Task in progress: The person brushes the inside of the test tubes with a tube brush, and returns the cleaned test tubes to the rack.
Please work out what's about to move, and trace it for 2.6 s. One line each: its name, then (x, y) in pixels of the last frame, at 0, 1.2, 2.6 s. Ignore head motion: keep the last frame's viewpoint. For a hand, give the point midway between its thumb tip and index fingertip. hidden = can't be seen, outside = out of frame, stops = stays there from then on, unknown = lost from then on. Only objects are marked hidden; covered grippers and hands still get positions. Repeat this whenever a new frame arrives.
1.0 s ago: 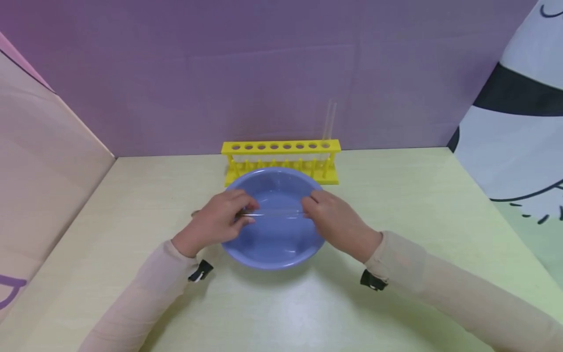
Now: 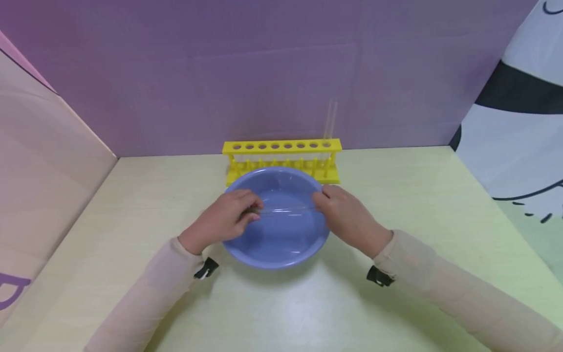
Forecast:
wire tube brush with brown bristles: (274, 210) (283, 209) (288, 206)
right hand: (320, 208) (338, 205) (342, 208)

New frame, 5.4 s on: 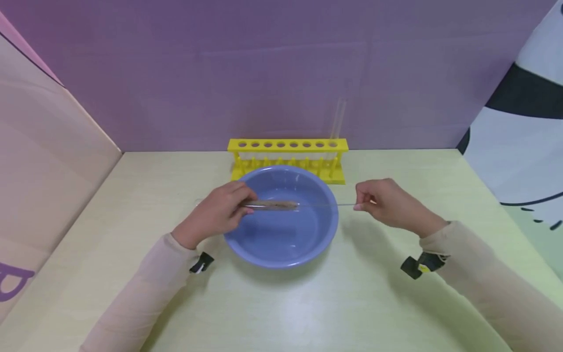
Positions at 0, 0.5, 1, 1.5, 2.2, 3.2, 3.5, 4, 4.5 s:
wire tube brush with brown bristles: (304, 205) (305, 205) (306, 206) (308, 206) (311, 206) (317, 207) (319, 207) stops
left hand: (256, 207) (254, 208) (252, 209) (252, 208) (250, 209) (248, 209) stops
right hand: (360, 209) (359, 209) (363, 208) (365, 206) (369, 208) (376, 208) (376, 210) (378, 213) (378, 217)

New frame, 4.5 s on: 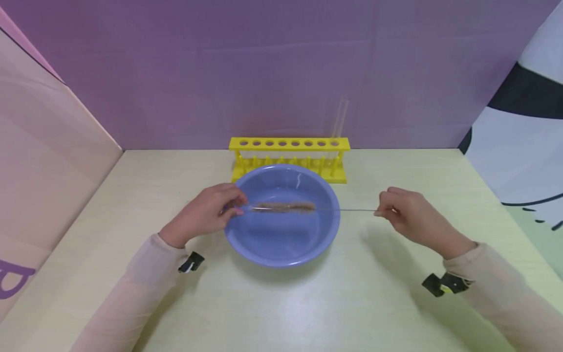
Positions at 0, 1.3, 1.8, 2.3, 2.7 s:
wire tube brush with brown bristles: (323, 208) (332, 211) (335, 206) (339, 203) (342, 201)
right hand: (379, 217) (391, 217) (392, 209) (398, 203) (402, 200)

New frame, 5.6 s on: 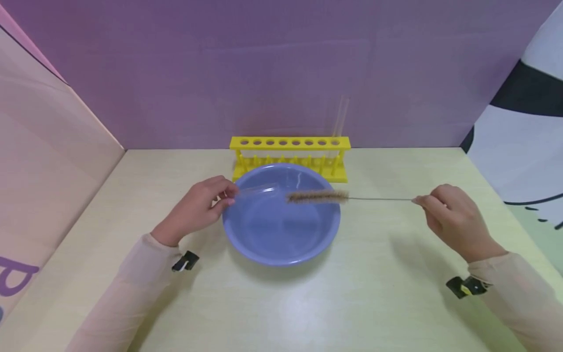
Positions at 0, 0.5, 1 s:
wire tube brush with brown bristles: (356, 198) (349, 200) (339, 207)
clear glass test tube: (231, 197) (234, 182) (237, 168)
left hand: (237, 198) (239, 182) (240, 172)
right hand: (420, 203) (410, 199) (392, 194)

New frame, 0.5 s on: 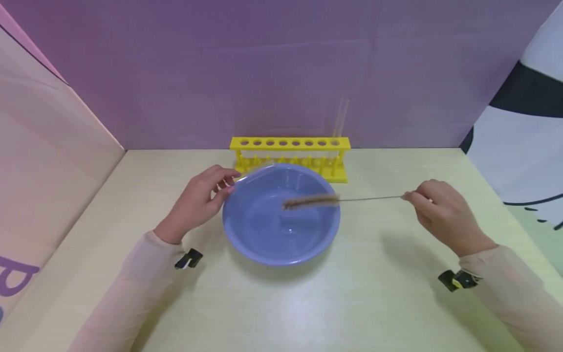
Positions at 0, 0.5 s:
wire tube brush with brown bristles: (348, 200) (339, 207)
clear glass test tube: (234, 182) (237, 168)
right hand: (409, 199) (392, 194)

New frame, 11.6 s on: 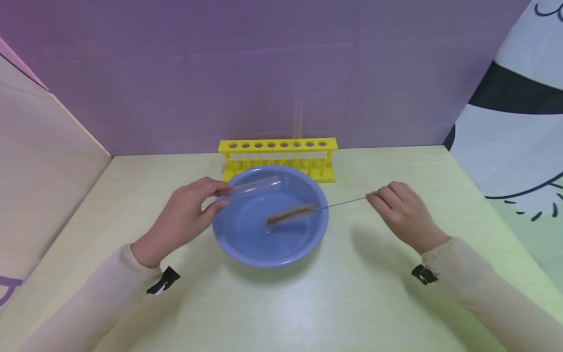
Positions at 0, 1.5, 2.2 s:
wire tube brush with brown bristles: (323, 207) (331, 190) (329, 192)
clear glass test tube: (236, 192) (219, 203) (219, 203)
left hand: (233, 199) (218, 205) (221, 206)
right hand: (372, 195) (392, 186) (389, 190)

